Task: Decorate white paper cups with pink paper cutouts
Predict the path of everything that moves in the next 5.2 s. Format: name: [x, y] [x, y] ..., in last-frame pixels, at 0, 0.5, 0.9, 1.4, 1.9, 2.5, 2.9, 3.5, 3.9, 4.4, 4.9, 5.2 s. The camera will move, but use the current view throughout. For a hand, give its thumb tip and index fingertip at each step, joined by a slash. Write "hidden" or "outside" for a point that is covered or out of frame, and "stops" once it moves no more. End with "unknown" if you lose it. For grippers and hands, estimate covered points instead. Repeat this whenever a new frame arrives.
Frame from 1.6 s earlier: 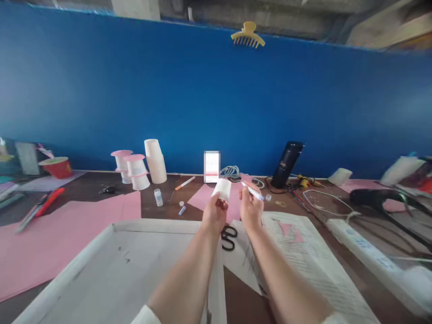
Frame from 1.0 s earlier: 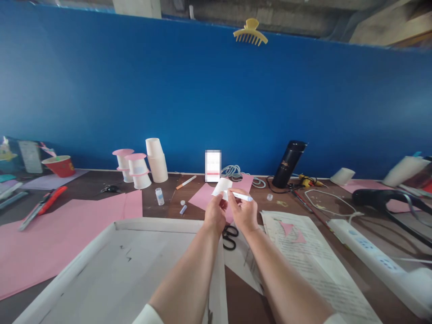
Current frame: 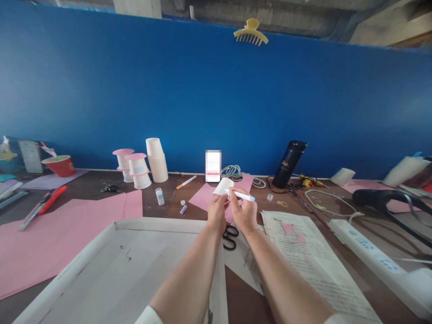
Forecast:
white paper cup: [224, 187] [225, 186] [225, 187] [230, 187] [235, 191] [225, 189] stops
white glue pen: [242, 195] [246, 193] [243, 194] [252, 195] [256, 196] [250, 193] [249, 193] [248, 192] [252, 193] [249, 194] stops
left hand: [228, 193]/[229, 192] [229, 194]/[230, 191] [229, 194]/[230, 193] [236, 197]/[236, 196] [228, 195]/[225, 197] [221, 194]/[219, 195] [220, 193]/[220, 193] [222, 194]/[221, 193] stops
right hand: [232, 192]/[230, 189] [235, 190]/[233, 190] [232, 192]/[230, 189] [245, 186]/[244, 185] [248, 185]/[245, 186] [237, 190]/[235, 191] [236, 190]/[234, 192] [235, 190]/[234, 191] [242, 188]/[240, 184] [237, 189]/[235, 187] stops

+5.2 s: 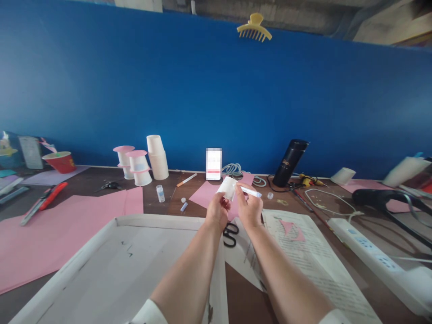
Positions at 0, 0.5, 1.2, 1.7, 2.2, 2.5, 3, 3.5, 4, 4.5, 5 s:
left hand: [224, 192]/[223, 192] [221, 192]/[218, 196] [234, 195]/[233, 194] [227, 192]/[225, 191] [229, 193]/[226, 191] [230, 192]/[227, 191] [231, 192]/[228, 192] [233, 193]/[229, 191] [229, 192]/[226, 192] stops
right hand: [238, 187]/[236, 184] [248, 184]/[247, 182] [241, 185]/[241, 185] [236, 189]/[234, 184] [235, 190]/[233, 187] [235, 189]/[234, 187] [240, 187]/[240, 186] stops

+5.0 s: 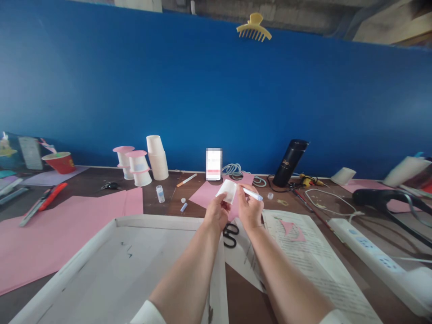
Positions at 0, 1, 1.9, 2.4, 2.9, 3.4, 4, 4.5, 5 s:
white paper cup: [227, 191] [228, 191] [236, 197] [228, 194] stops
white glue pen: [251, 193] [251, 190] [260, 193] [258, 190] [253, 191] [252, 190] [257, 190] [248, 190] [252, 190]
left hand: [227, 193]/[225, 192] [226, 193]/[225, 191] [233, 196]/[233, 195] [230, 193]/[229, 192] [229, 192]/[227, 191] [227, 193]/[226, 192] [226, 192]/[224, 191] stops
right hand: [241, 187]/[239, 185] [240, 187]/[237, 186] [250, 185]/[247, 186] [247, 185]/[244, 184] [241, 187]/[241, 188] [242, 187]/[241, 188] [248, 185]/[245, 185] [238, 188]/[237, 189] [243, 187]/[240, 185]

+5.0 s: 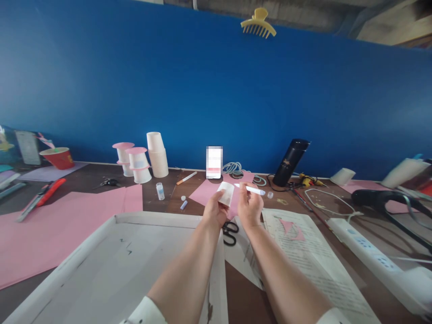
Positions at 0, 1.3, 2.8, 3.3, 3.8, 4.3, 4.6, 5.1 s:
white paper cup: [226, 193] [223, 191] [224, 191] [225, 191] [224, 190] [224, 191] [224, 191] [212, 181]
left hand: [224, 190]/[222, 189] [227, 190]/[225, 187] [227, 191]/[224, 187] [227, 191]/[224, 188] [225, 190]/[222, 188] [225, 190]/[223, 187] [225, 189]/[223, 187] [212, 182]/[210, 181]
right hand: [243, 186]/[240, 184] [242, 186]/[240, 180] [240, 186]/[238, 184] [240, 186]/[238, 184] [240, 187]/[238, 184] [236, 188]/[235, 186] [236, 187]/[234, 188] [247, 182]/[245, 194]

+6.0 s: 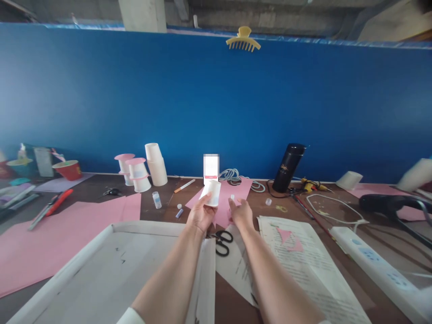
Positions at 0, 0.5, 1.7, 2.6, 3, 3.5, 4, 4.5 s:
white paper cup: [211, 193] [212, 193] [212, 193] [213, 194] [211, 191] [223, 190] [243, 188] [242, 190]
left hand: [211, 194]/[210, 190] [211, 194]/[210, 189] [212, 194]/[210, 190] [213, 194]/[212, 191] [203, 187]/[212, 187] [219, 196]/[222, 192] [213, 185]/[213, 184] [198, 219]/[202, 214]
right hand: [230, 198]/[235, 199] [230, 201]/[235, 201] [231, 206]/[233, 203] [230, 206]/[231, 204] [232, 195]/[231, 193] [224, 197]/[226, 187] [241, 192]/[247, 188] [237, 193]/[243, 190]

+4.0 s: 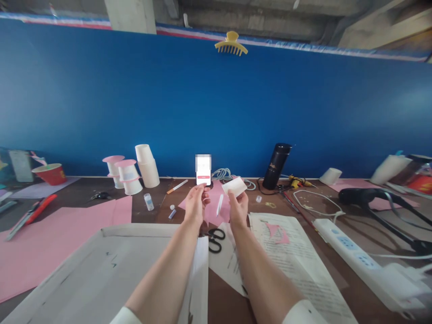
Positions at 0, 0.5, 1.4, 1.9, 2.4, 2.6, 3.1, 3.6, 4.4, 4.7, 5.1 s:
white paper cup: [235, 187] [234, 189] [258, 187] [274, 176] [266, 180] [261, 181] [254, 186] [253, 182] [261, 177] [256, 199] [257, 202]
creased white printed sheet: [230, 259] [230, 259] [230, 259] [230, 259] [241, 264] [244, 263] [238, 273] [236, 274] [234, 276] [235, 275] [230, 271]
left hand: [206, 185]/[206, 184] [192, 219]/[195, 213] [194, 221]/[199, 219] [194, 221]/[199, 219] [226, 275]/[229, 258] [245, 309]/[235, 261] outside/[253, 279] outside/[250, 309] outside outside/[265, 315] [231, 305]/[245, 279]
right hand: [233, 190]/[239, 187] [229, 191]/[235, 188] [266, 184]/[261, 184] [284, 177]/[276, 172] [273, 181]/[264, 178] [268, 181]/[259, 179] [263, 186]/[254, 184] [260, 181]/[250, 179] [257, 178]/[260, 178] [253, 208]/[260, 199] [260, 208]/[272, 190]

